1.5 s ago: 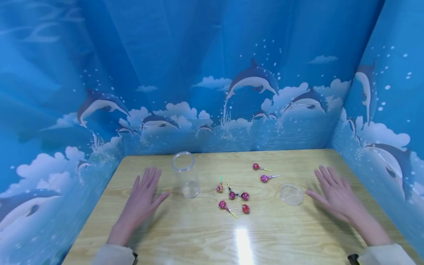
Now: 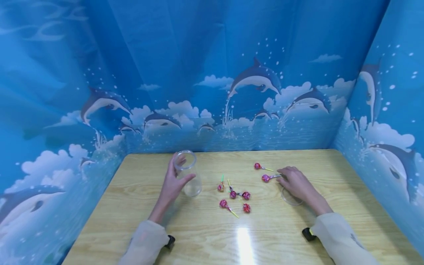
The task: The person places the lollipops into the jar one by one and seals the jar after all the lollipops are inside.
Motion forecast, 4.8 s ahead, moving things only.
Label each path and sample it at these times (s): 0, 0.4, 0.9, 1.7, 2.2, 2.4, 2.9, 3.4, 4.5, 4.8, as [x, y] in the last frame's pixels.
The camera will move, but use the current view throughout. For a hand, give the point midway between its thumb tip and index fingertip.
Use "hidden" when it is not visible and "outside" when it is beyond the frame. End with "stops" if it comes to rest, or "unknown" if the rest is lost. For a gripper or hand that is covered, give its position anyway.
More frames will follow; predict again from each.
clear plastic jar: [189, 174] [189, 173] [192, 176] [198, 183] stops
pink lollipop with white stick: [268, 178] [268, 178] [268, 179] [258, 166] [239, 162] [229, 161] [208, 161] [198, 166] hidden hidden
left hand: [185, 163] [188, 164] [192, 168] [198, 174] stops
right hand: [277, 175] [275, 177] [277, 180] [270, 167] [251, 158] [240, 157] [220, 155] [204, 156] [194, 165] [204, 160]

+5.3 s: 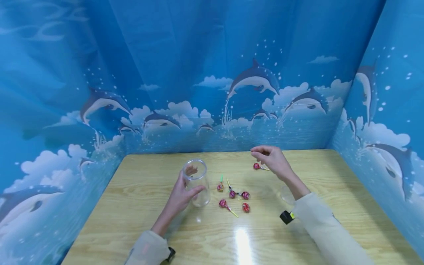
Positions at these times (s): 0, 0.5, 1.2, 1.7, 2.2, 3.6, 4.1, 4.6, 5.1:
red lollipop with yellow stick: [258, 167] [258, 167] [258, 167] [258, 167] [260, 167] [239, 156] [218, 158] [201, 162] [195, 166]
right hand: [251, 152] [268, 157] [269, 165] [266, 169] [265, 171] [249, 154] [228, 156] [211, 158] [202, 160]

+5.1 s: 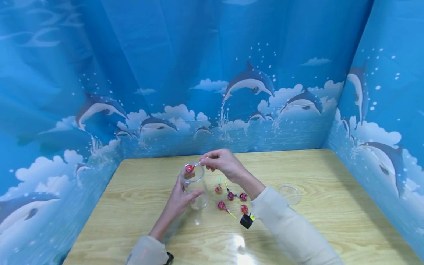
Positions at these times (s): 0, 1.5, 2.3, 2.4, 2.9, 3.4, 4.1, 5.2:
red lollipop with yellow stick: [191, 168] [200, 197] stops
right hand: [199, 162] [194, 161] [235, 170] [237, 173] [242, 192] [236, 201] [241, 203] [259, 201]

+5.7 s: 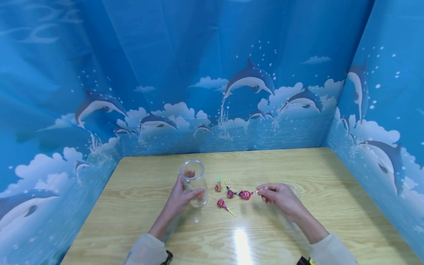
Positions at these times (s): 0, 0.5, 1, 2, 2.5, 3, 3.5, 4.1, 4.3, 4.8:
red lollipop with yellow stick: [247, 195] [241, 177] [225, 168] [202, 162] [195, 164] [193, 166] [197, 170] [196, 202] stops
right hand: [257, 191] [251, 173] [236, 165] [212, 159] [205, 160] [199, 158] [193, 159] [206, 157] [217, 159] [234, 170]

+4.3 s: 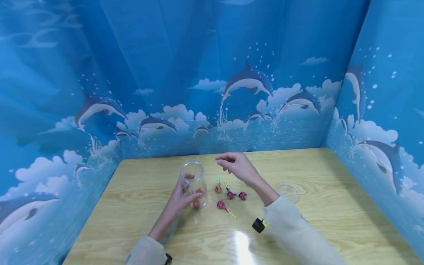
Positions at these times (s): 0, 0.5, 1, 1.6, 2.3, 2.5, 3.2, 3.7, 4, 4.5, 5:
pink lollipop with yellow stick: [223, 206] [223, 206] [223, 206] [223, 206] [223, 206] [223, 206] [222, 206] [222, 210] [222, 209] [225, 184] [221, 167]
right hand: [216, 160] [233, 171] [237, 196] [235, 211] [231, 217] [231, 217] [233, 215] [234, 214] [234, 206] [240, 184] [235, 166]

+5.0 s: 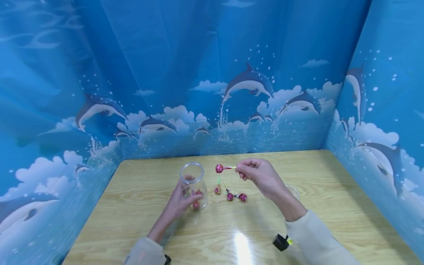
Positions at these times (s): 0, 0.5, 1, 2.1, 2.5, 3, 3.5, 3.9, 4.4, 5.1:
pink lollipop with yellow stick: [221, 169] [209, 163] [195, 164] [192, 176] hidden hidden hidden hidden hidden hidden
right hand: [236, 168] [223, 160] [209, 161] [192, 165] [193, 161] [212, 161] [225, 164] [229, 171] [227, 182] [231, 188]

